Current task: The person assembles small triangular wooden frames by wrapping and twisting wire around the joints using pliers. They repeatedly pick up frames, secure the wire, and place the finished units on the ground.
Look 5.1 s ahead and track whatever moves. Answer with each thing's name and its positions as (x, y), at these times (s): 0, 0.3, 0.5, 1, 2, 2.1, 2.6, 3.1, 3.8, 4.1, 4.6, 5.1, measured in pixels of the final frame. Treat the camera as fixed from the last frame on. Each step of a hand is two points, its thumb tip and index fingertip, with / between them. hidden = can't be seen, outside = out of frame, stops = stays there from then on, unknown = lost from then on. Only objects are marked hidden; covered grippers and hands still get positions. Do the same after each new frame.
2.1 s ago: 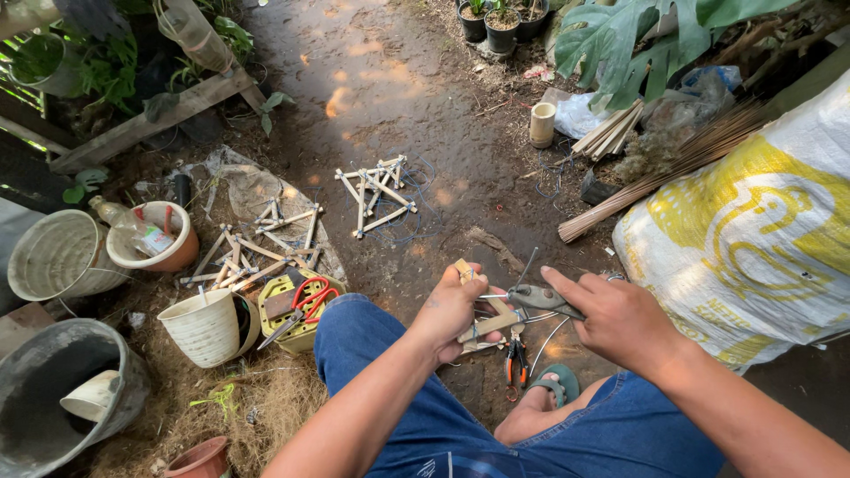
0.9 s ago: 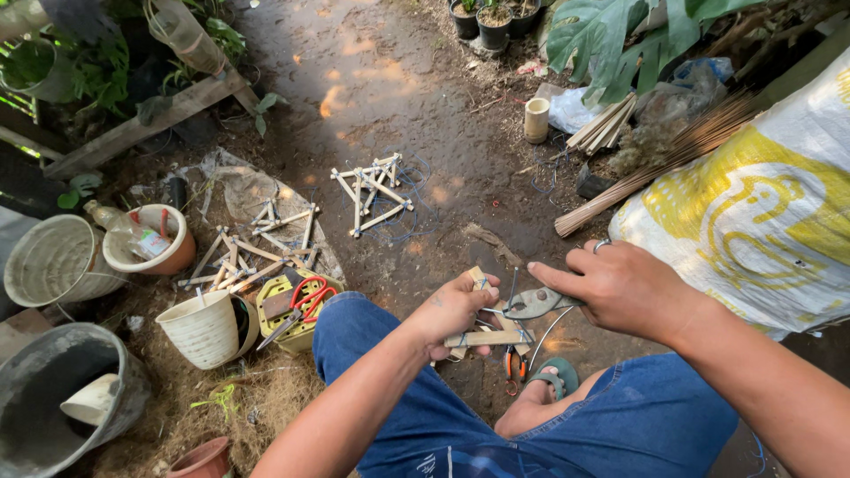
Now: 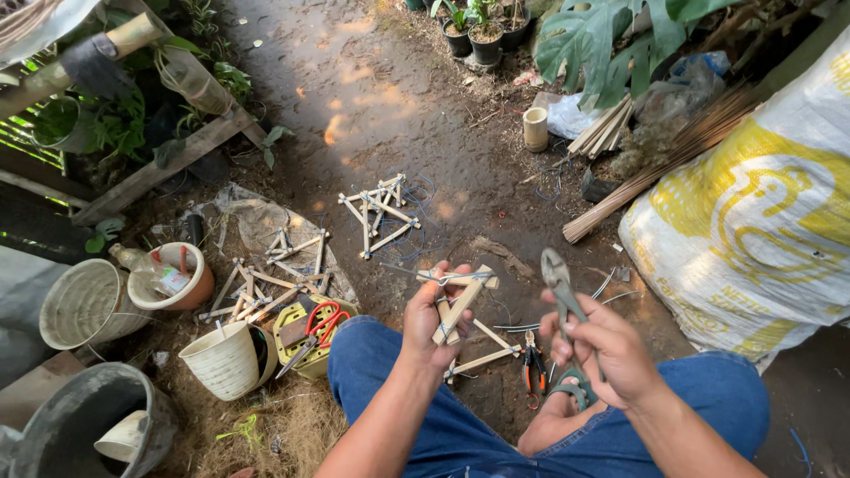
grey metal pliers: (563, 292) (652, 302) (547, 291) (622, 289) (587, 284) (615, 278) (607, 279) (554, 230) outside outside outside (723, 82)
thick wooden triangle frame with wire hanger: (456, 297) (461, 298) (472, 300) (470, 297) (476, 300) (476, 299) (494, 325) (522, 311) (678, 25) outside outside outside
thin wooden triangle frame on blue strings: (481, 351) (481, 351) (481, 351) (481, 351) (481, 351) (481, 351) (481, 351) (481, 351) (561, 455) (564, 408) (559, 396) (556, 418)
left hand: (436, 272)/(445, 263) (439, 270)/(448, 261) (451, 269)/(464, 265) (450, 267)/(469, 264) (460, 275)/(461, 270) (462, 273)/(463, 268) (484, 288)/(505, 297) (479, 263)/(518, 293) outside outside outside outside
right hand: (570, 322)/(549, 293) (599, 316)/(590, 288) (544, 330)/(533, 307) (586, 321)/(595, 284) (574, 327)/(572, 305) (595, 322)/(598, 289) (569, 309)/(565, 298) (532, 268)/(534, 263) outside outside outside (710, 103)/(695, 123)

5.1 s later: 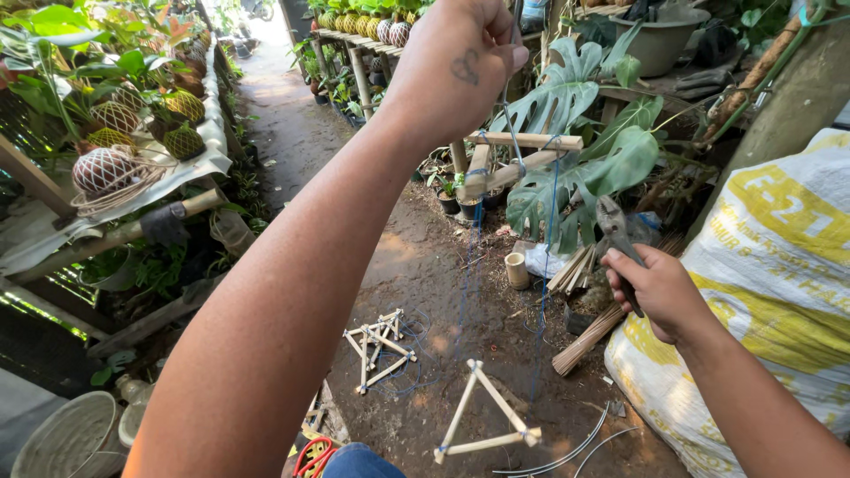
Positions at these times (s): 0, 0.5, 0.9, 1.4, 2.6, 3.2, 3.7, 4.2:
grey metal pliers: (618, 242) (607, 245) (610, 247) (610, 240) (581, 280) (617, 303) (588, 304) (543, 312)
thick wooden triangle frame with wire hanger: (511, 159) (503, 135) (501, 131) (493, 145) (523, 307) (533, 334) (519, 353) (558, 394)
thin wooden triangle frame on blue strings: (483, 420) (503, 414) (504, 412) (492, 421) (578, 433) (546, 421) (484, 458) (513, 465)
left hand: (520, 52)/(503, 58) (525, 18)/(503, 26) (533, 1)/(511, 10) (504, 3)/(503, 26) (507, 234)/(509, 236) (509, 267)/(507, 273) (510, 286)/(508, 292) (548, 346)/(546, 347)
right hand: (613, 254)/(608, 267) (602, 262)/(604, 276) (606, 264)/(602, 277) (608, 259)/(602, 270) (563, 298)/(555, 301) (589, 318)/(576, 320) (557, 331)/(565, 324) (543, 338)/(526, 332)

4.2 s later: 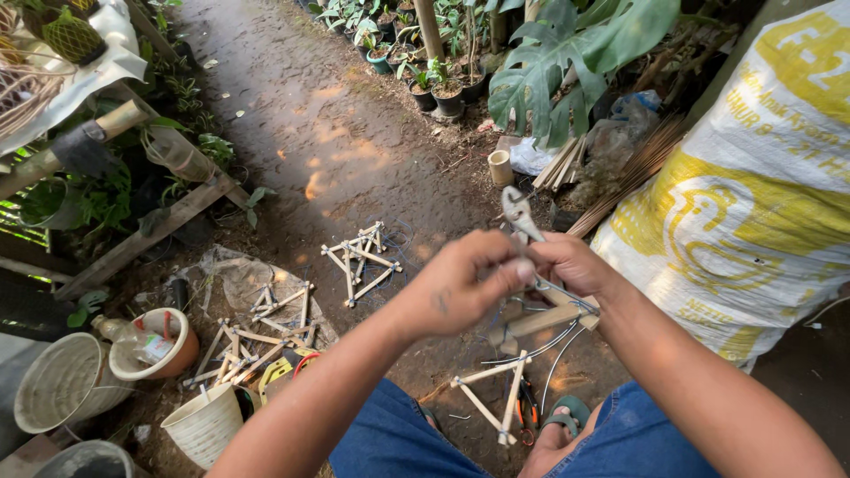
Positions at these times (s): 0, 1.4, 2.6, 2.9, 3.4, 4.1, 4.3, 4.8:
grey metal pliers: (525, 223) (428, 402) (440, 375) (440, 372) (451, 371) (465, 365) stops
thick wooden triangle frame with wire hanger: (542, 313) (389, 403) (404, 360) (396, 357) (401, 356) (407, 361) stops
left hand: (529, 271)/(527, 271) (391, 398)/(398, 387) (394, 364)/(411, 367) (401, 366)/(412, 360) (406, 363)/(420, 379) (421, 381)/(429, 386) (428, 387)/(430, 395) (435, 389)/(437, 397)
right hand: (525, 252)/(506, 247) (456, 403)/(415, 392) (465, 389)/(426, 356) (459, 389)/(428, 357) (468, 385)/(446, 368) (477, 378)/(475, 375) (482, 374)/(477, 370) (481, 371)/(468, 363)

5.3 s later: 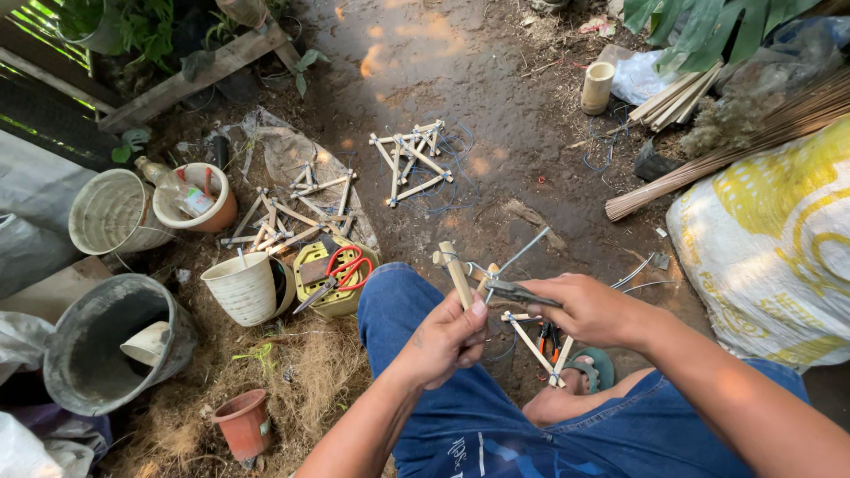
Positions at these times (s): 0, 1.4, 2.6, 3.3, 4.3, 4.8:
grey metal pliers: (521, 293) (532, 294) (526, 293) (535, 170) outside (714, 5)
thick wooden triangle frame with wire hanger: (464, 278) (471, 281) (464, 285) (503, 254) (619, 167) (617, 195)
thin wooden triangle frame on blue strings: (542, 343) (542, 343) (542, 343) (557, 347) (521, 270) (577, 338)
left hand: (481, 302)/(480, 314) (491, 310)/(487, 321) (492, 312)/(488, 322) (481, 267)/(514, 272) (543, 209)/(564, 191) (516, 200)/(541, 196)
right hand: (539, 311)/(509, 285) (552, 310)/(545, 303) (546, 306)/(540, 297) (518, 202)/(517, 196) (674, 51)/(674, 54) (682, 65)/(672, 85)

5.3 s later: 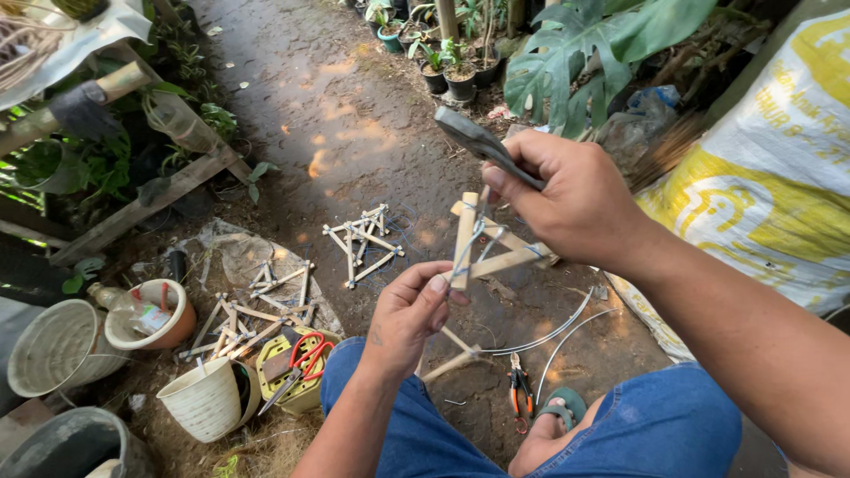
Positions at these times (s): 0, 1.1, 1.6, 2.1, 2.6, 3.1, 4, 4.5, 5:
grey metal pliers: (487, 147) (458, 34) (621, 116) (564, 282) (582, 309) (576, 289) (586, 178) (559, 144) (538, 176)
thick wooden triangle frame with wire hanger: (494, 243) (510, 189) (505, 108) (448, 87) (458, 99) (432, 118) (451, 173) (454, 188) (449, 215)
thin wooden triangle frame on blue strings: (445, 356) (494, 367) (441, 331) (449, 321) (475, 326) (437, 331) (458, 347) (462, 359) (441, 365)
left hand: (439, 281)/(455, 268) (490, 116)/(491, 99) outside/(465, 16) outside/(417, 2) outside/(447, 8) outside/(422, 25) (469, 85)/(425, 106) (481, 92)/(445, 109) (482, 119)/(451, 136)
right hand: (486, 175)/(492, 185) (471, 73)/(492, 72) (600, 146)/(584, 155) (558, 297)/(561, 311) (575, 322)/(581, 339) (570, 304)/(578, 322) (572, 209)/(567, 205) (543, 173)/(534, 171) (551, 198)/(528, 152)

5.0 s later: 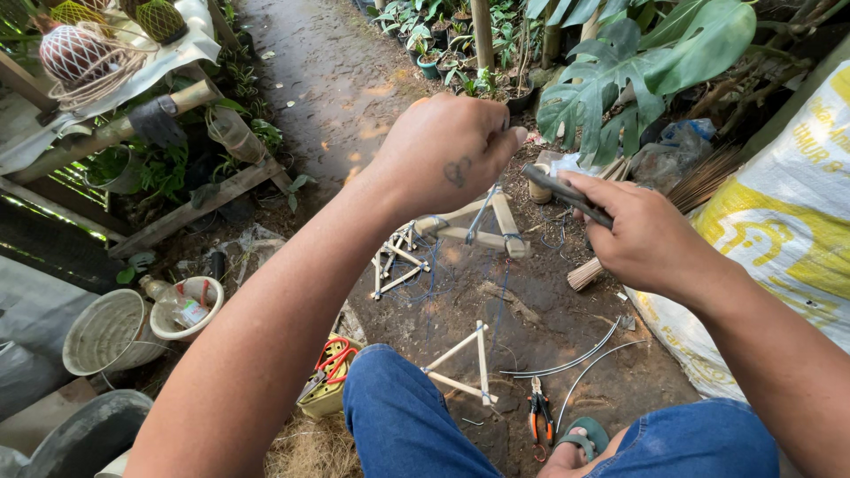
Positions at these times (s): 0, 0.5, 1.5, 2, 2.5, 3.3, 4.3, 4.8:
grey metal pliers: (567, 194) (548, 211) (549, 221) (562, 205) (557, 220) (551, 220) (541, 201) (551, 205)
thick wooden triangle frame with wire hanger: (481, 226) (496, 260) (512, 282) (522, 267) (523, 282) (519, 282) (518, 261) (517, 271)
thin wooden triangle frame on blue strings: (465, 366) (478, 377) (468, 393) (487, 411) (498, 389) (467, 394) (465, 387) (456, 381)
left hand: (517, 138)/(487, 153) (510, 168)/(484, 179) (540, 187)/(520, 180) (502, 258)/(518, 195) (549, 316)/(511, 212) (543, 302)/(505, 220) (538, 274)/(499, 195) (538, 294)/(503, 205)
right hand: (579, 215)/(559, 172) (583, 235)/(543, 171) (586, 240)/(538, 186) (591, 223)/(555, 182) (587, 242)/(554, 205) (575, 229)/(557, 200) (569, 197)/(561, 176) (582, 211)/(545, 158)

